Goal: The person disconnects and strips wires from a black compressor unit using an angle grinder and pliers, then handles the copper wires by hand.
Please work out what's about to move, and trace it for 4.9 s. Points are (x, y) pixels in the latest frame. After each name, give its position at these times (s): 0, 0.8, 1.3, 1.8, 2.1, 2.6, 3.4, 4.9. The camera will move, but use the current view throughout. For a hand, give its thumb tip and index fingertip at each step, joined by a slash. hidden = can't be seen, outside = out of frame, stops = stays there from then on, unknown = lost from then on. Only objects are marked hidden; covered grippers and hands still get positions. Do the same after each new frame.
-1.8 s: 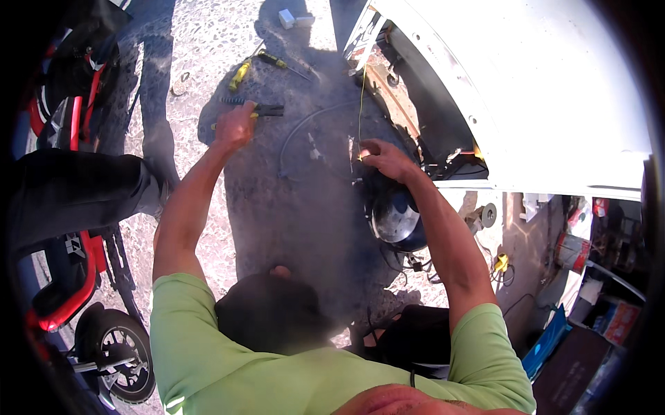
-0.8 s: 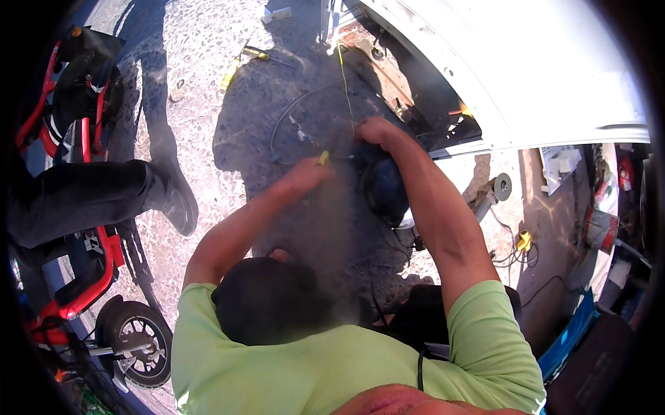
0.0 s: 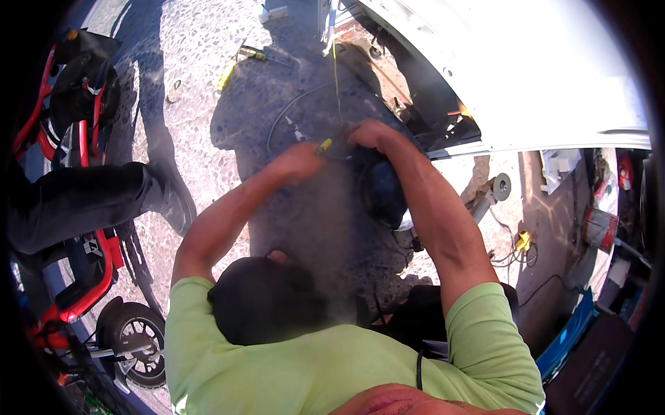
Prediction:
left hand: (321, 162)/(318, 162) (324, 165)/(324, 168) (321, 160)/(318, 156) (321, 159)/(316, 155) (321, 153)/(315, 148) (319, 154)/(311, 151) (327, 161)/(323, 168) (321, 162)/(313, 155)
right hand: (349, 145)/(346, 138) (349, 142)/(350, 138) (352, 147)/(352, 140) (348, 152)/(346, 143) (347, 150)/(346, 145) (342, 153)/(343, 152) (345, 146)/(347, 143) (342, 143)/(345, 139)

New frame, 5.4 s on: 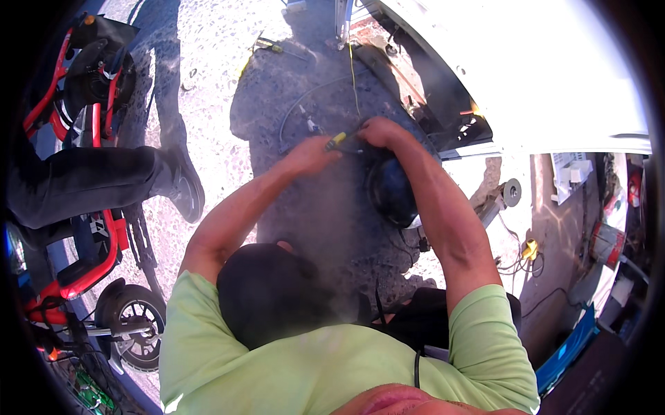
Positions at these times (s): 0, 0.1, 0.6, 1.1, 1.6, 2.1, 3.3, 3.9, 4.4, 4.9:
right hand: (356, 137)/(359, 134) (357, 136)/(360, 134) (355, 137)/(359, 136) (358, 136)/(361, 133) (365, 120)/(364, 112) (361, 123)/(354, 109) (357, 121)/(351, 114) (356, 117)/(357, 116) (355, 116)/(354, 116) (354, 112)/(351, 116)

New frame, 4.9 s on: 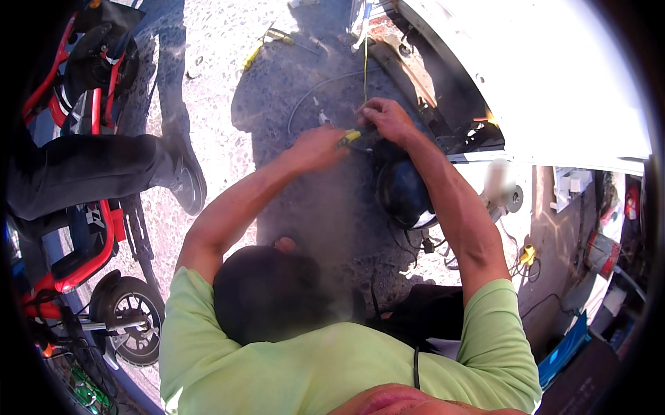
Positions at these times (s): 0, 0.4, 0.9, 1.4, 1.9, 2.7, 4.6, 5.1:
yellow-handled wire stripping pliers: (350, 137) (356, 131) (320, 158) (300, 174) (302, 181) (305, 193) (305, 193) hidden
thin yellow-green wire: (366, 71) (367, 70) (374, 59) (347, 42) stops
grey cable with connector: (311, 90) (311, 90) (311, 90) (311, 90) (311, 90) (310, 83) (320, 95) (318, 102)
left hand: (346, 151)/(341, 141) (346, 146)/(347, 132) (323, 168)/(317, 157) (306, 185)/(297, 188) (325, 175)/(317, 161) (310, 137)/(313, 147) (324, 154)/(319, 151) (325, 162)/(320, 157)
right hand: (365, 110)/(361, 113) (366, 108)/(361, 110) (382, 89)/(377, 91) (370, 136)/(368, 131) (381, 148)/(385, 137) (388, 151)/(385, 142) (400, 167)/(408, 139) (374, 155)/(385, 135)

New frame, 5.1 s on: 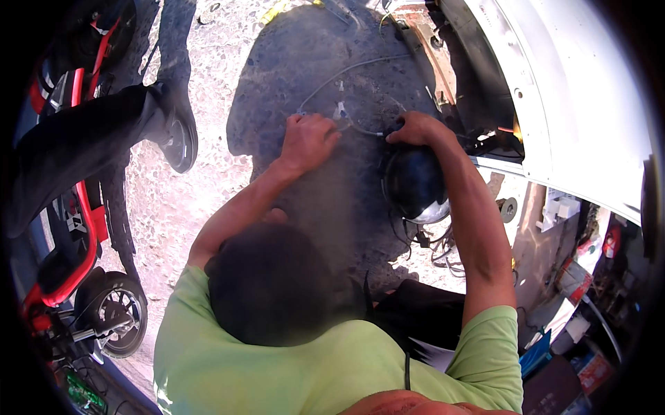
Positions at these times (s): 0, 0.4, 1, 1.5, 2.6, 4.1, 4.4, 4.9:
grey cable with connector: (339, 74) (327, 81) (331, 79) (346, 100) (355, 70) (341, 138) (376, 200) (384, 199)
black compressor unit: (416, 183) (420, 186) (423, 205) (420, 202) (414, 183) (414, 189) stops
left hand: (337, 137)/(333, 131) (326, 133)/(323, 128) (325, 139)/(320, 139) (318, 165)/(316, 159) (314, 89)/(308, 84) (282, 213)/(284, 217) (335, 257)/(337, 253) (325, 274)/(334, 270)
right hand: (389, 140)/(401, 122) (394, 141)/(402, 121) (401, 159)/(409, 133) (394, 155)/(404, 130) (388, 142)/(394, 125) (380, 118)/(385, 112) (360, 123)/(367, 112) (377, 137)/(387, 112)

